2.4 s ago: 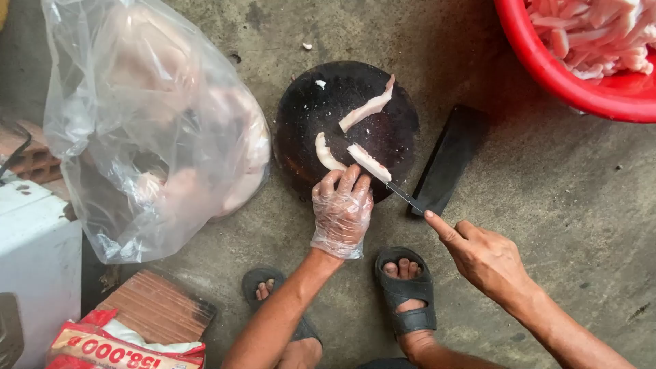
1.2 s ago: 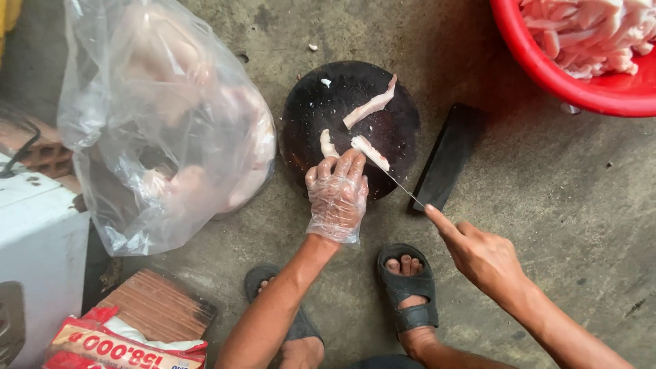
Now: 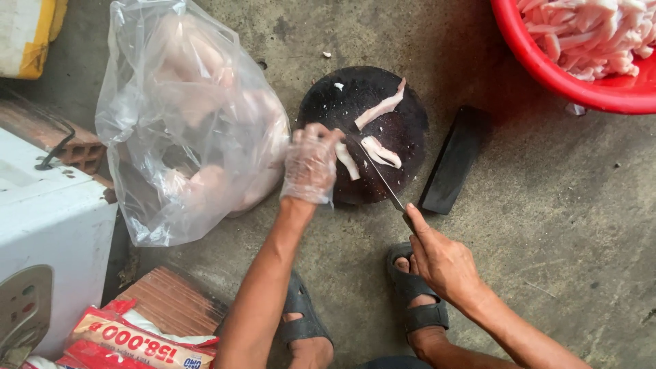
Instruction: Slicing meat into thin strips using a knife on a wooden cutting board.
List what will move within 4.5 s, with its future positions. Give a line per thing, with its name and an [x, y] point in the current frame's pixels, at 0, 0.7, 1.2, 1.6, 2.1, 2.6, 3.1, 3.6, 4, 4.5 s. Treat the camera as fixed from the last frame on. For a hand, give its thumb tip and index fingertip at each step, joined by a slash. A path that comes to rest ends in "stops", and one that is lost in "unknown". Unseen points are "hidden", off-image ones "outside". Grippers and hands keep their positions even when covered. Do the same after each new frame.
kitchen knife with dark handle: [390, 192] [381, 192] [375, 196] [371, 189] [341, 151] [433, 214] [437, 201] [395, 201] [421, 198] [439, 194]
thick pale meat strip: [381, 153] [381, 153] [381, 153] [381, 153] [381, 153] [381, 153] [381, 153] [357, 155] [348, 142] hidden
short curved pale meat strip: [346, 159] [345, 154] [343, 151] [342, 149] [341, 146] [352, 162] [351, 162] [351, 157] [344, 148] hidden
left hand: [330, 147]/[339, 140] [351, 176]/[351, 173] [344, 170]/[339, 155] [344, 166]/[341, 158] [343, 160]/[340, 156] [340, 160]/[329, 144] [330, 159]/[323, 145] [367, 169]/[348, 151] [353, 150]/[347, 133] [484, 47]/[490, 17]
right hand: [415, 241]/[407, 206] [403, 248]/[400, 215] [402, 265]/[392, 213] [401, 239]/[387, 205] [382, 202]/[360, 171] [460, 272]/[461, 234] [462, 236]/[454, 205] [425, 231]/[412, 205] [444, 241]/[439, 207] [450, 237]/[455, 202]

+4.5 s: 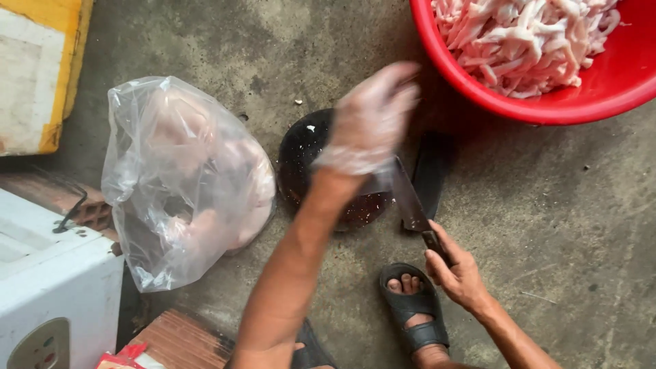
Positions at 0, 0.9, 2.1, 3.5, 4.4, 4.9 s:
kitchen knife with dark handle: [414, 214] [409, 208] [377, 201] [375, 209] [368, 206] [366, 203]
long pale meat strip: [353, 140] [351, 140] [338, 149] [334, 169] [333, 165] [331, 162]
left hand: [412, 92]/[413, 67] [343, 157]/[341, 154] [335, 160]/[343, 142] [316, 141]/[309, 132] [336, 177]/[331, 168] [335, 175]/[332, 169]
right hand: [430, 254]/[431, 221] [426, 247]/[424, 218] [399, 237]/[392, 208] [399, 258]/[395, 224] [397, 249]/[383, 219] [397, 244]/[383, 217]

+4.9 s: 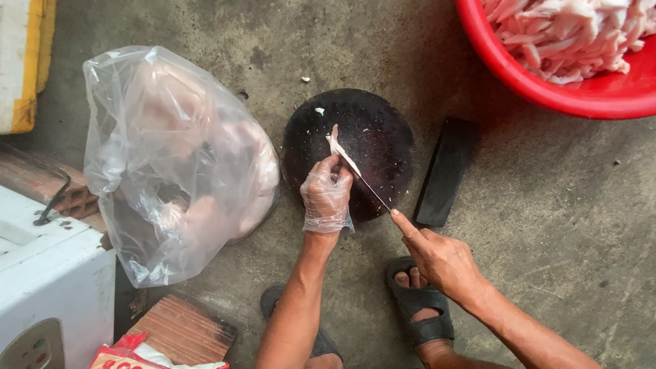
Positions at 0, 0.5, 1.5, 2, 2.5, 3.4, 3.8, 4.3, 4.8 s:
kitchen knife with dark handle: [378, 198] [378, 200] [346, 158] [404, 223] [402, 221] [408, 222] [403, 215] [399, 211] [408, 208]
long pale meat strip: [343, 155] [342, 148] [343, 155] [337, 164] [332, 180] [325, 184] [324, 170] [335, 162] [356, 192]
left hand: [345, 166]/[342, 160] [341, 166]/[343, 157] [348, 164]/[341, 159] [353, 165]/[326, 145] [324, 174]/[327, 162] [552, 100]/[578, 34] [324, 176]/[315, 153] [331, 169]/[338, 160] [357, 190]/[355, 184]
right hand: [410, 242]/[396, 214] [407, 274]/[395, 218] [387, 211]/[365, 180] [435, 267]/[424, 243] [434, 259]/[429, 235] [427, 262]/[425, 230] [425, 259]/[424, 225] [421, 259]/[420, 226] [425, 256]/[429, 223]

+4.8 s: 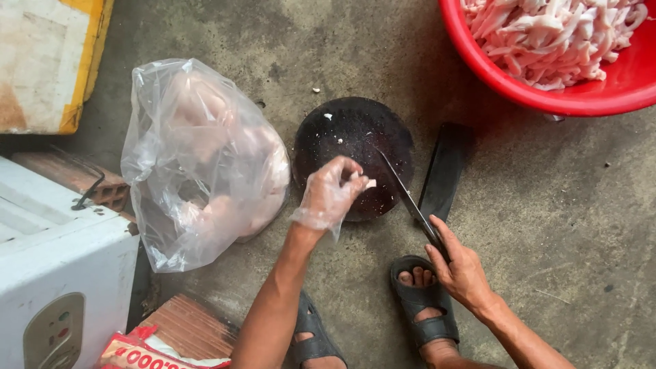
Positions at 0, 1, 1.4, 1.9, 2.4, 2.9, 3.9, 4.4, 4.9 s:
kitchen knife with dark handle: [412, 204] [378, 183] [369, 182] stops
long pale meat strip: [362, 180] [344, 153] stops
left hand: [363, 181]/[361, 175] [354, 182]/[352, 176] [347, 161]/[339, 146] [347, 158]/[339, 146] [346, 157]/[339, 149] [348, 165]/[348, 161] [356, 174]/[354, 170] [352, 169]/[350, 163] [354, 170]/[352, 162]
right hand: [429, 249]/[432, 217] [406, 233]/[392, 202] [394, 230]/[381, 198] [393, 230]/[380, 197] [394, 229]/[378, 194] [393, 231]/[378, 195] [397, 229]/[382, 196] stops

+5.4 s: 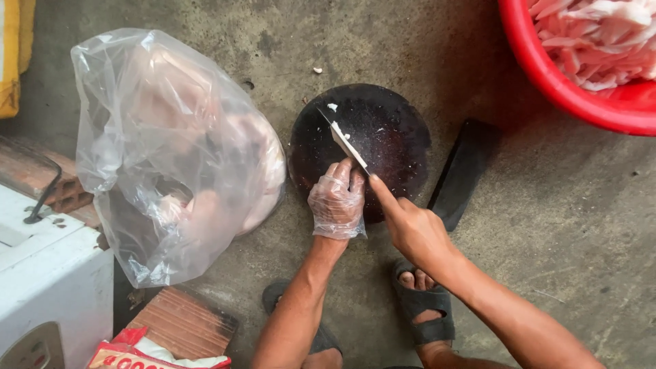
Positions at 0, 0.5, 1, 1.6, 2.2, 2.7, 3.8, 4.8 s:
kitchen knife with dark handle: [356, 159] [394, 209] [416, 200] [401, 173] [385, 212] [409, 215] [409, 199] [413, 211]
long pale meat strip: [347, 146] [355, 155] [360, 157] [356, 164] [355, 166] [339, 161] hidden hidden
left hand: [359, 169]/[356, 161] [357, 172]/[359, 171] [360, 184]/[354, 184] [324, 143]/[329, 114] [366, 177]/[351, 153] [339, 170]/[332, 157] [162, 204]/[170, 200] [170, 98]/[128, 85]
right hand: [392, 211]/[372, 178] [430, 282]/[414, 232] [441, 248]/[437, 209] [442, 191]/[427, 165] [413, 253]/[404, 224] [439, 258]/[428, 228] [426, 243]/[421, 207] [434, 259]/[432, 219]

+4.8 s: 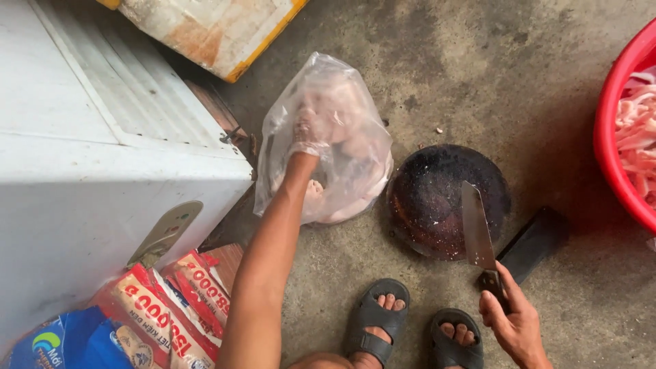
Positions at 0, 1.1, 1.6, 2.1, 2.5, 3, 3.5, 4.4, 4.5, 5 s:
kitchen knife with dark handle: [480, 249] [470, 251] [504, 275] [543, 328] [479, 254] [463, 249] [479, 248] [458, 233] stops
square chunk of fatty meat: hidden [329, 160] [331, 135] [443, 208] [445, 212] [445, 208] [455, 193] stops
left hand: [331, 105]/[309, 89] [317, 149]/[323, 134] [327, 148]/[302, 108] [429, 194]/[430, 179] [439, 221]/[447, 196] [446, 208]/[440, 199] [439, 200]/[457, 189] [452, 209]/[459, 180] [449, 204]/[460, 180] [447, 201]/[460, 178]
right hand: [487, 295]/[494, 262] [476, 301]/[484, 268] [503, 326]/[518, 293] outside/[574, 347] [485, 303]/[498, 271] [453, 290]/[471, 270] [467, 288]/[485, 268] [457, 291]/[464, 254] [455, 293]/[463, 254] [455, 292]/[458, 253]

